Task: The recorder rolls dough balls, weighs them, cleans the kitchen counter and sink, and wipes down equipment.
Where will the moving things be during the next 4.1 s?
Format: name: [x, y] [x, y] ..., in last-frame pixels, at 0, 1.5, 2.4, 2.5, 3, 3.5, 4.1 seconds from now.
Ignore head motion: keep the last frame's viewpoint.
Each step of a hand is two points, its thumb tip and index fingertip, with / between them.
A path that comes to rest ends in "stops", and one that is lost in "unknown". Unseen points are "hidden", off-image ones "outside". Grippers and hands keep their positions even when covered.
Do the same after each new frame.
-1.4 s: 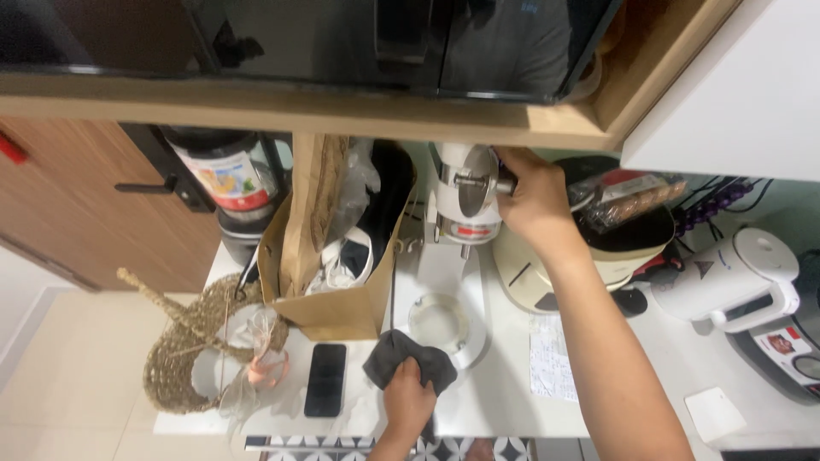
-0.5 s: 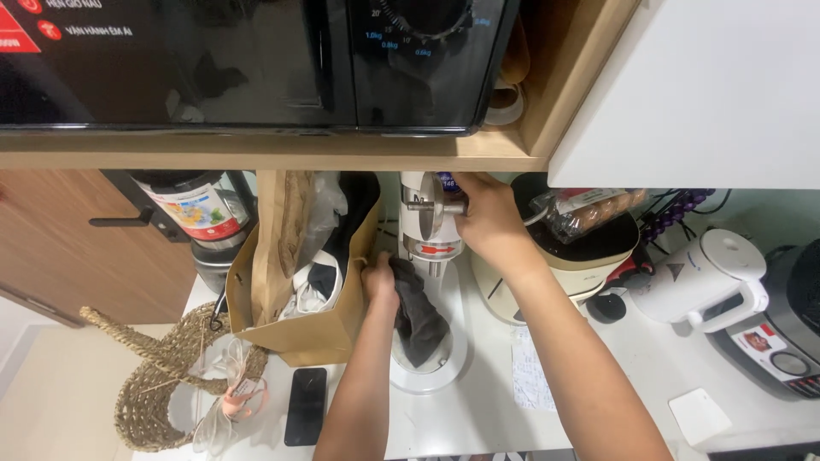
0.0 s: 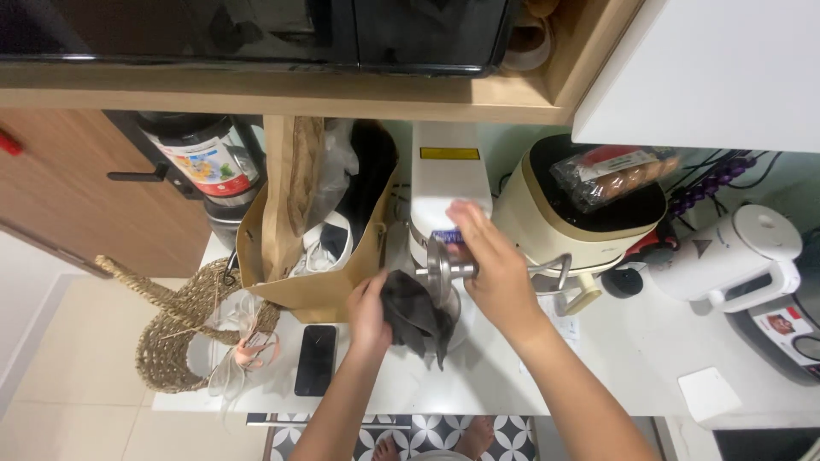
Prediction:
dark grey cleaning cloth: [416, 314] [471, 315] [471, 315] [471, 315] [471, 315] [477, 299] [506, 333]
metal dough hook: [461, 269] outside outside outside outside outside [741, 374]
white paper note: [561, 327] [652, 324] [679, 443] outside outside [663, 460] hidden
white stand mixer with tilting head: [448, 205] [467, 227] stops
left hand: [379, 276]/[386, 275] [591, 342]/[571, 314] [633, 434]/[623, 412] [630, 459]/[623, 446] outside [540, 341]/[536, 316] [574, 365]/[550, 324]
right hand: [468, 258]/[451, 209] outside outside outside outside outside [718, 386]/[771, 362]

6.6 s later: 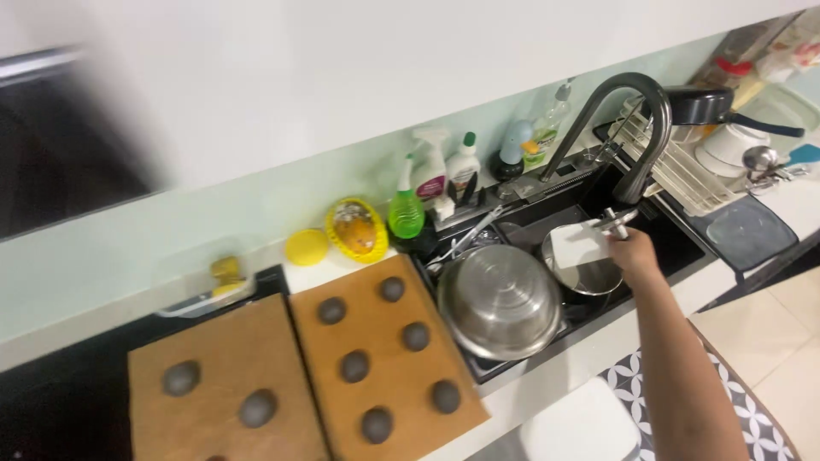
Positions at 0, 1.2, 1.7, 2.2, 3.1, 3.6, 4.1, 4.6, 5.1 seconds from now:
dark grey cleaning cloth: hidden outside outside outside outside outside outside [664, 306] [613, 234]
metal dough hook: [615, 225] hidden hidden hidden hidden hidden [569, 240] [569, 240] hidden
white plastic dough scraper: [578, 243] hidden hidden hidden hidden hidden [568, 272] stops
right hand: [606, 236]/[605, 233] [404, 335]/[406, 337] unknown

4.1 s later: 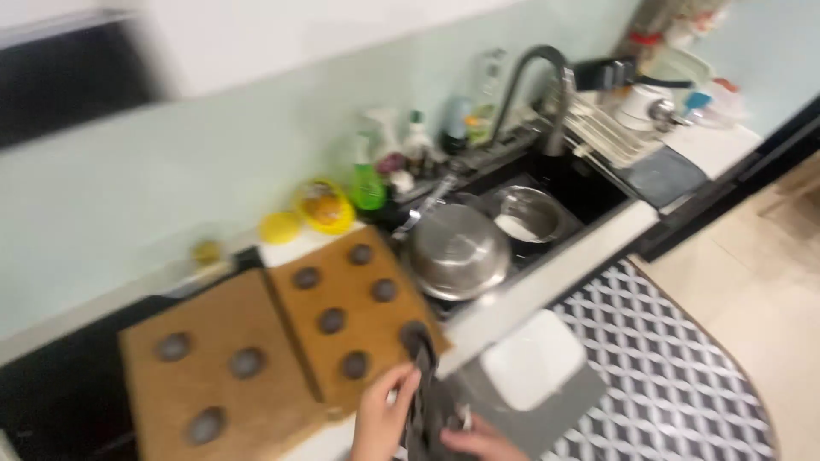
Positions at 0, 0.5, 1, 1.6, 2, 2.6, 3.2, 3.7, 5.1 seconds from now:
dark grey cleaning cloth: [433, 403] [603, 233] [562, 186] [559, 177] [554, 158] [572, 164] [569, 175] [567, 184] [561, 164]
left hand: [410, 378]/[406, 367] [508, 180]/[491, 157] [546, 162]/[542, 165] [563, 129]/[552, 132] [550, 127]/[544, 139] [561, 153]/[548, 156] [569, 140]/[561, 145] [548, 160]/[529, 175] [579, 147]/[557, 148]
right hand: [449, 440]/[429, 415] [619, 229]/[602, 236] [571, 161]/[552, 176] [531, 165]/[523, 184] [537, 154]/[536, 168] [563, 147]/[551, 152] [534, 177]/[525, 185] [555, 156]/[543, 166] [550, 161]/[537, 172]

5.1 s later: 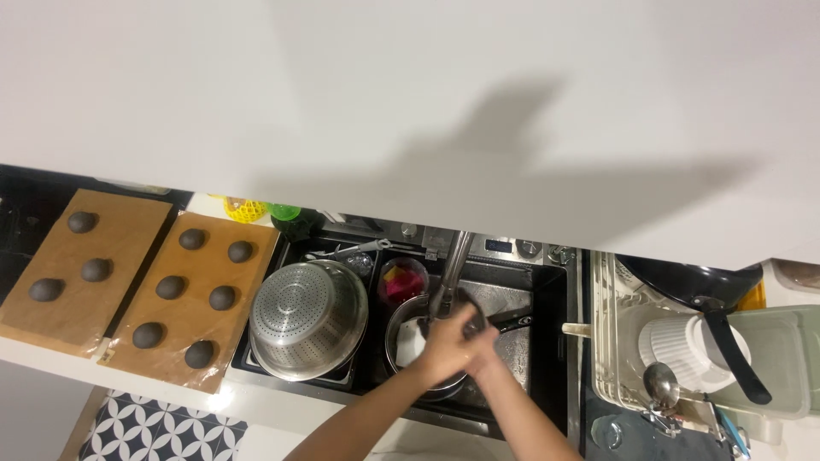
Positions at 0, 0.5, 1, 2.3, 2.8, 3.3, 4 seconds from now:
dark grey cleaning cloth: [470, 323] [450, 355] hidden [431, 327] [453, 347] [479, 347] [469, 341]
left hand: [484, 326]/[475, 303] [477, 312]/[461, 307] [450, 303]/[447, 302] [429, 347]/[422, 313] [467, 398]/[456, 328] [461, 346]/[468, 324] [480, 377]/[477, 365]
right hand: [474, 308]/[457, 306] [472, 310]/[446, 309] [453, 303]/[438, 306] [454, 350]/[443, 285] [461, 365]/[454, 330] [477, 316]/[468, 320] [459, 337]/[460, 335]

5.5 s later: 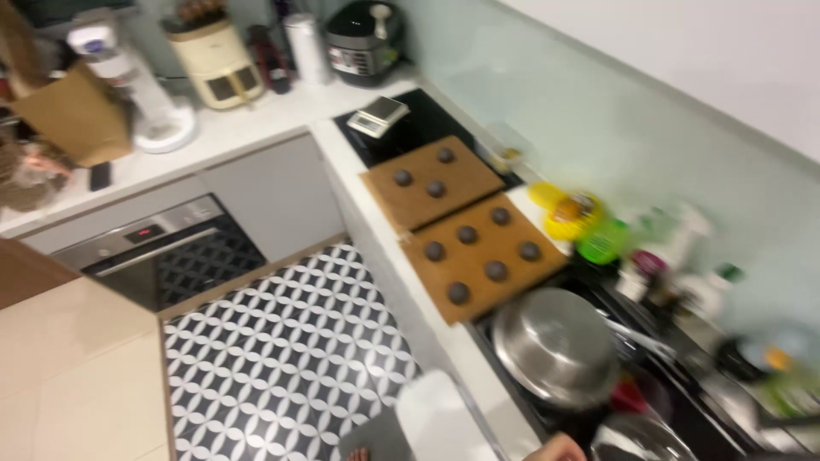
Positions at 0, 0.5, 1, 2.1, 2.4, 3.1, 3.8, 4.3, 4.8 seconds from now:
dark grey cleaning cloth: hidden hidden [169, 163] [236, 112] [269, 86] [258, 97] [373, 74] [396, 70] [419, 66]
white digital kitchen scale: [378, 117] [378, 117] [378, 117] [378, 117] [378, 117] [378, 108] [383, 124] [368, 119] [353, 113]

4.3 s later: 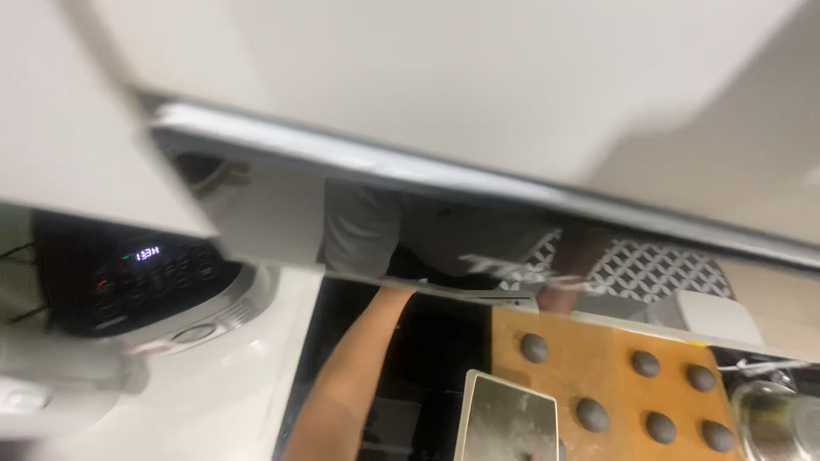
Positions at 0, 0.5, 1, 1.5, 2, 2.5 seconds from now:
dark grey cleaning cloth: [331, 282] [373, 250] [345, 453] hidden hidden hidden
white digital kitchen scale: [404, 418] [380, 443] outside outside outside outside
left hand: [438, 264]/[432, 260] [387, 268]/[384, 255] outside/[346, 435] outside outside outside

